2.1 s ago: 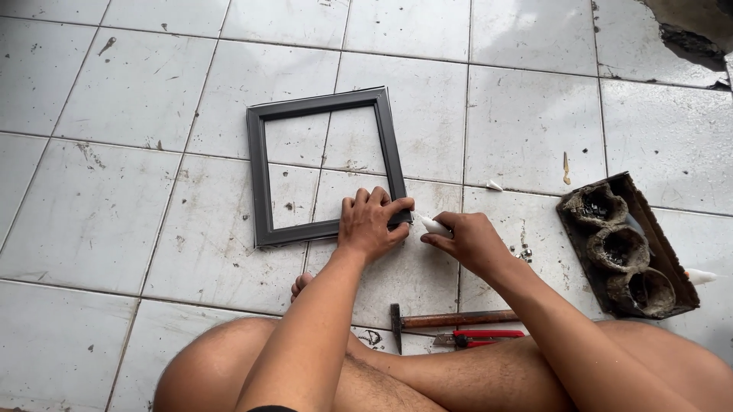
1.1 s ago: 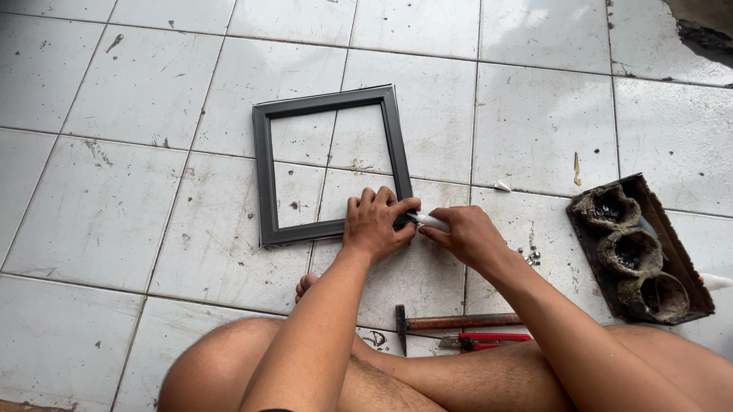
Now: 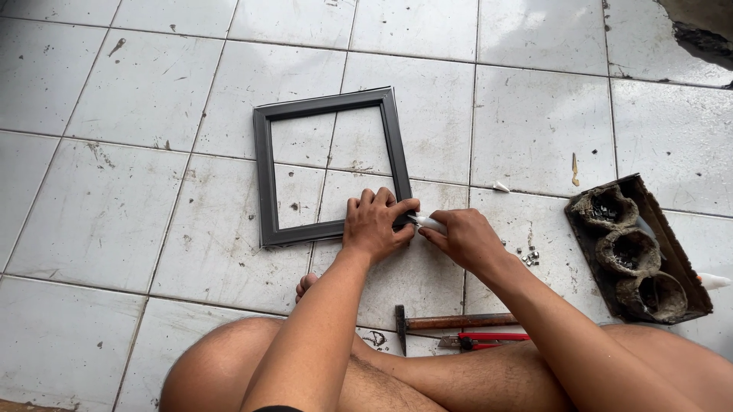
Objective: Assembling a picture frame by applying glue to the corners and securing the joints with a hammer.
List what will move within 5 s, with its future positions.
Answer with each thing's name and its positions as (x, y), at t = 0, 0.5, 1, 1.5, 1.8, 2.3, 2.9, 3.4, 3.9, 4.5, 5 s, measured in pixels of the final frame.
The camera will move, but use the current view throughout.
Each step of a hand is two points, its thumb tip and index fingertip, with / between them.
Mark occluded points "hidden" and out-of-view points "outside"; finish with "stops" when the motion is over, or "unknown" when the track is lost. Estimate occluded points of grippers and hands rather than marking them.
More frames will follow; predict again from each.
black square picture frame: (333, 167) (333, 168) (333, 168) (333, 169) (335, 170) (313, 183) (369, 189) (370, 192) (369, 190) (365, 251) (373, 408)
small white glue bottle: (432, 224) (488, 192) stops
left hand: (409, 227)/(417, 206) (408, 226)/(417, 207) (407, 227)/(413, 209) (409, 227)/(418, 207) (387, 241)/(396, 183) (348, 228)/(381, 217) (423, 253)/(411, 221) (402, 274)/(409, 250) (391, 268)/(404, 244) (439, 317)/(420, 287) outside
right hand: (426, 230)/(430, 225) (477, 198)/(484, 184) (411, 213)/(426, 200) (447, 232)/(448, 236) (469, 252)/(464, 286) (457, 251)/(453, 205) (384, 255)/(382, 229) (470, 250)/(450, 245) (456, 227)/(462, 220) (461, 272)/(450, 294) outside

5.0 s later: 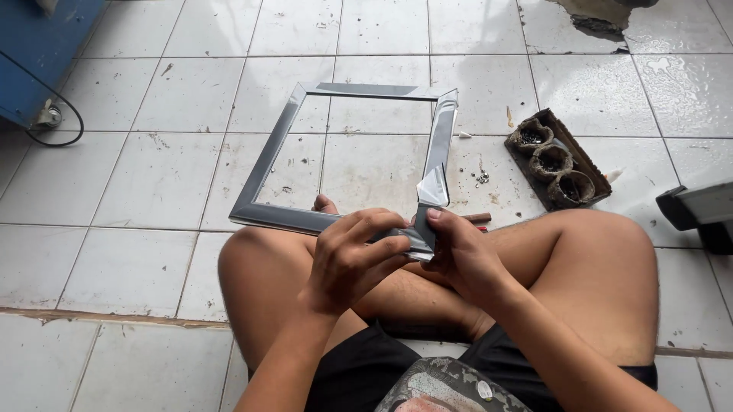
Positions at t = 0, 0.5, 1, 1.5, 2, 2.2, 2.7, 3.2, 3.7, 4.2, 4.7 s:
black square picture frame: (357, 162) (357, 169) (369, 124) (371, 107) (376, 85) (380, 83) (381, 80) (381, 85) (380, 91) stops
left hand: (415, 252)/(416, 244) (392, 237)/(379, 244) (312, 194)/(320, 204) (314, 149)/(343, 151) (325, 118)/(354, 123) (329, 115)/(356, 122) (328, 119)/(355, 124) stops
right hand: (426, 211)/(427, 237) (427, 220)/(419, 236) (435, 186)/(426, 200) (413, 163)/(411, 178) (416, 145)/(411, 160) (419, 143)/(415, 158) (418, 141)/(417, 158) (420, 146)/(409, 160) stops

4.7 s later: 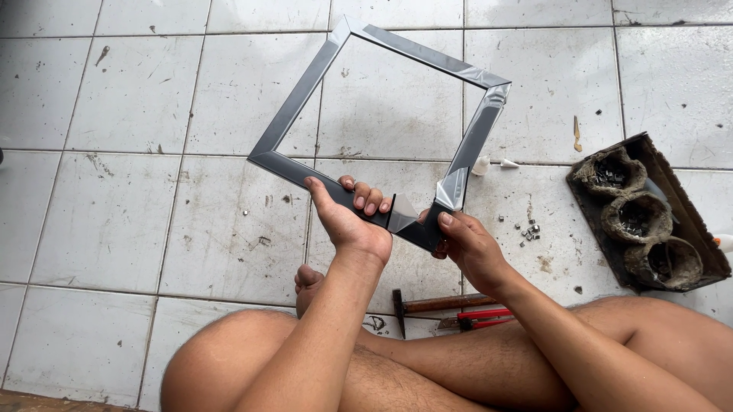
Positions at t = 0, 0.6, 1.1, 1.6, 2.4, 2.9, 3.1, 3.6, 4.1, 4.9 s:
black square picture frame: (384, 127) (383, 128) (371, 136) (380, 140) (381, 135) (387, 120) (382, 121) (370, 118) (381, 132) (375, 114)
left hand: (308, 177)/(346, 185) (309, 177)/(347, 185) (306, 185)/(347, 194) (310, 188)/(350, 197) (307, 188)/(345, 193) (306, 180)/(348, 190) (302, 179)/(346, 188) (294, 181)/(336, 185) (307, 180)/(350, 189) (297, 180)/(338, 186)
right hand: (444, 214)/(427, 233) (444, 215)/(422, 227) (438, 220)/(416, 229) (467, 198)/(426, 230) (481, 194)/(437, 239) (436, 220)/(434, 247) (401, 307)/(417, 300) (456, 199)/(426, 240) (435, 205)/(422, 252) (412, 336)/(394, 305)

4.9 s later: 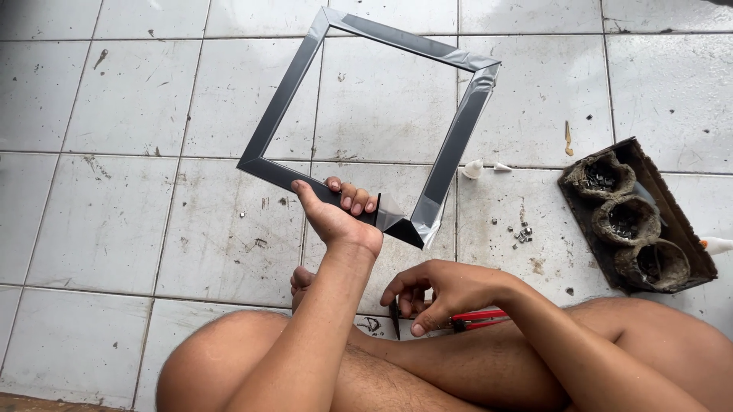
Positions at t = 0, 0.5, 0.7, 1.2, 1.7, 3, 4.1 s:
black square picture frame: (371, 118) (423, 87) (480, 55) (397, 83) (367, 136) (365, 133) (355, 129)
hammer with wooden handle: (456, 303) (456, 303) (456, 303) (456, 303) (456, 303) (456, 303) (474, 228)
left hand: (294, 183)/(334, 188) (422, 166)/(416, 171) (476, 289)/(451, 233) (405, 177)/(394, 164) (370, 190)/(328, 194) (426, 271)/(406, 223) (409, 252)/(405, 216)
right hand: (407, 336)/(390, 305) (468, 188)/(457, 192) (476, 184)/(465, 184) (421, 226)/(422, 188) (517, 231)/(519, 228) (414, 208)/(397, 180) (458, 228)/(465, 213)

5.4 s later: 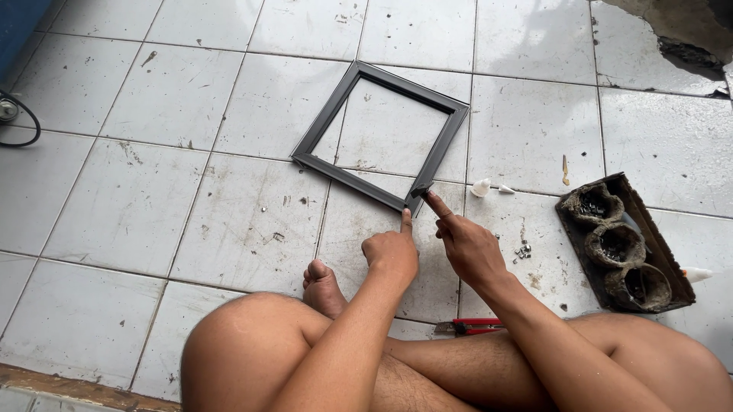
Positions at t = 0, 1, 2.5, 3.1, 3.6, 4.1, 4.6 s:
hammer with wooden handle: (446, 217) (438, 227) (465, 252) (460, 287) stops
left hand: (414, 252)/(402, 215) (414, 250)/(408, 213) (416, 231)/(408, 215) (415, 243)/(403, 223) (414, 251)/(401, 215) (407, 254)/(402, 216) (407, 256)/(403, 215)
right hand: (444, 225)/(431, 192) (434, 229)/(419, 200) (463, 261)/(456, 239) (497, 238)/(500, 240) (424, 204)/(419, 197) (414, 207)/(410, 203) (414, 208)/(409, 204)

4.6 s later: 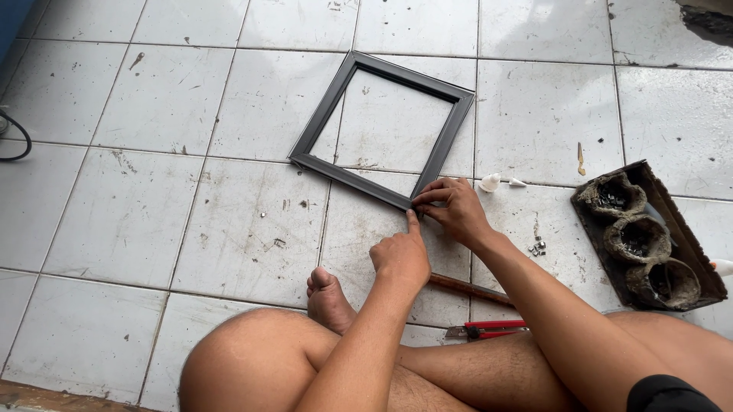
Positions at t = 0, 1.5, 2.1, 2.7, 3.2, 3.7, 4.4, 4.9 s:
black square picture frame: (384, 129) (384, 129) (384, 129) (384, 129) (384, 129) (386, 129) outside outside
hammer with wooden handle: (470, 288) (453, 224) (453, 229) (452, 242) (453, 243) (496, 278) outside hidden
left hand: (414, 258)/(408, 215) (412, 250)/(416, 218) (409, 250)/(418, 218) (411, 250)/(418, 218) (410, 251)/(418, 218) (430, 192)/(424, 168) outside outside
right hand: (420, 207)/(415, 203) (456, 235)/(449, 198) (450, 237)/(437, 202) (451, 243)/(432, 210) (452, 242)/(437, 208) (458, 273)/(460, 253) outside/(206, 379) unknown

